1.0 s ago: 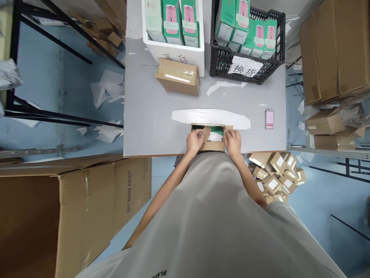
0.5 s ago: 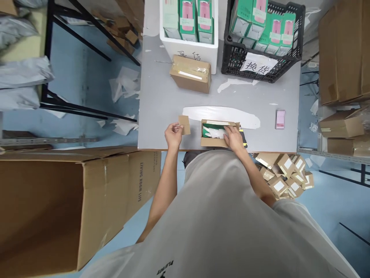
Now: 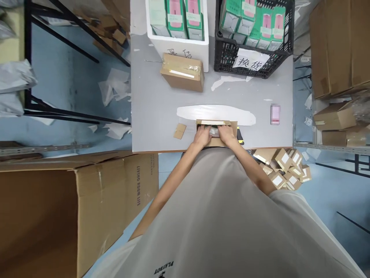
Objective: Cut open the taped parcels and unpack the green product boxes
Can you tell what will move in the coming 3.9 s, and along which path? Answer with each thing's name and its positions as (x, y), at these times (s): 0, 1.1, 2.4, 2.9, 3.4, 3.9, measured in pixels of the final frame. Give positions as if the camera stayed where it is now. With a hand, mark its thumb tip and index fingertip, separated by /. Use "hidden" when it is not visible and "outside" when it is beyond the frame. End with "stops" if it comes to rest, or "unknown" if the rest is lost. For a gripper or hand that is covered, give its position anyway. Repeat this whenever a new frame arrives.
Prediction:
green product box: (223, 126) (223, 126) (213, 130) stops
white paper slip: (214, 132) (175, 124) (190, 120) stops
left hand: (210, 135)/(212, 127) (182, 123)/(182, 125) (206, 130)/(209, 130) (202, 133)/(207, 126) (204, 133)/(208, 128) (205, 134)/(209, 125)
right hand: (221, 132)/(218, 129) (182, 116)/(179, 116) (223, 128)/(219, 125) stops

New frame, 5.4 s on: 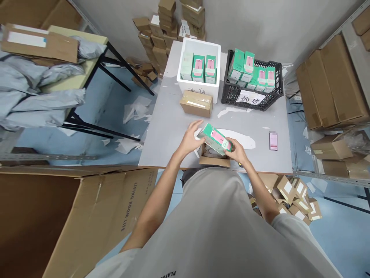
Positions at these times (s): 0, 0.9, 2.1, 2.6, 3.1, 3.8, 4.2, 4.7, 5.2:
green product box: (216, 140) (208, 139) (211, 131) (214, 132) (211, 134) (211, 136) (210, 135) (212, 138) (215, 138)
left hand: (203, 137)/(205, 122) (204, 136)/(199, 124) (205, 151)/(204, 141) (214, 152)/(205, 140) (208, 149)/(203, 143) (206, 152)/(204, 148) (210, 153)/(198, 145) (208, 153)/(206, 149) (208, 151)/(203, 146)
right hand: (224, 151)/(223, 138) (218, 148)/(218, 143) (221, 144)/(219, 136) (212, 141)/(222, 133) (216, 141)/(223, 131) (214, 141)/(219, 132) (208, 141)/(219, 129) (213, 142)/(216, 130) (216, 141)/(222, 129)

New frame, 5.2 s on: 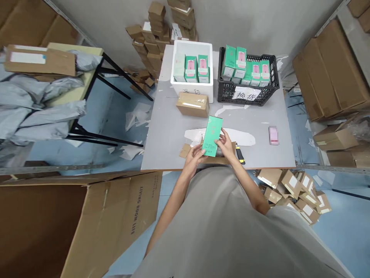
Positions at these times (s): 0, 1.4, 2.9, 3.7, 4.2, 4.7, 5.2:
green product box: (212, 137) (197, 151) (202, 144) (213, 136) (218, 136) (206, 133) (203, 136)
left hand: (205, 150)/(201, 146) (191, 139)/(192, 144) (201, 125)/(196, 120) (203, 149)/(205, 149) (213, 154)/(208, 152) (197, 143)/(199, 144) (201, 151)/(205, 144)
right hand: (213, 139)/(219, 127) (199, 164)/(196, 156) (211, 146)/(202, 156) (220, 125)/(216, 126) unknown

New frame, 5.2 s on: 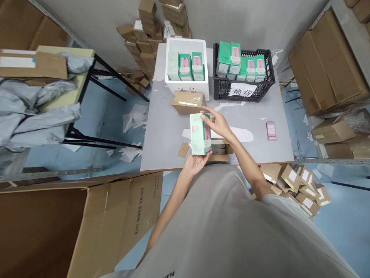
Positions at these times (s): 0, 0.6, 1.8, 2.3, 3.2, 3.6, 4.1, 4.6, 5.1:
green product box: (200, 134) (204, 127) (192, 63) (194, 61) stops
white paper slip: (192, 138) (192, 138) (192, 138) (192, 138) (192, 138) (195, 138) (190, 148) (202, 132) (217, 146)
left hand: (199, 149)/(202, 142) (202, 142)/(196, 138) (189, 71)/(187, 69) (192, 129)/(190, 130) (200, 147)/(193, 135) (195, 146)/(197, 144) (187, 148)/(189, 146) (198, 141)/(200, 140) (208, 149)/(213, 149)
right hand: (199, 115)/(198, 108) (210, 130)/(213, 121) (193, 60)/(194, 66) (209, 114)/(210, 114) (224, 135)/(225, 135) (228, 143)/(228, 139) (226, 147)/(224, 141) (226, 139)/(223, 138) (228, 138)/(225, 136)

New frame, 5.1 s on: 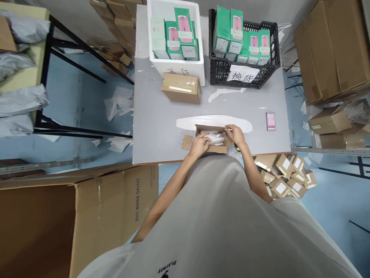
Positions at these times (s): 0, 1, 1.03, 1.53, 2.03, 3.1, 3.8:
opened small cardboard parcel: (213, 140) (212, 141) (212, 141) (210, 140) (218, 150) (289, 197) (298, 196)
torn cardboard flap: (187, 142) (209, 139) (209, 139) (209, 142) hidden hidden hidden
left hand: (205, 141)/(210, 141) (201, 140)/(203, 138) (203, 141)/(205, 137) (189, 139)/(191, 137) (198, 149)/(201, 148) (283, 194)/(278, 191) (297, 201)/(291, 197)
right hand: (226, 129)/(223, 127) (228, 130)/(226, 128) (228, 130)/(226, 128) (231, 138)/(230, 143) (237, 151)/(235, 150) (302, 217)/(296, 210) (306, 208)/(298, 203)

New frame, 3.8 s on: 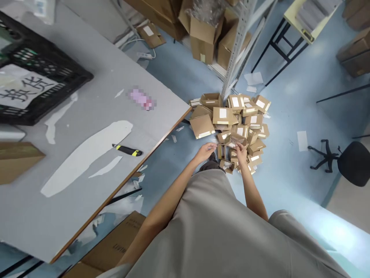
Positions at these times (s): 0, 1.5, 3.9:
left hand: (218, 148)/(216, 149) outside unknown
right hand: (235, 144)/(234, 143) outside outside

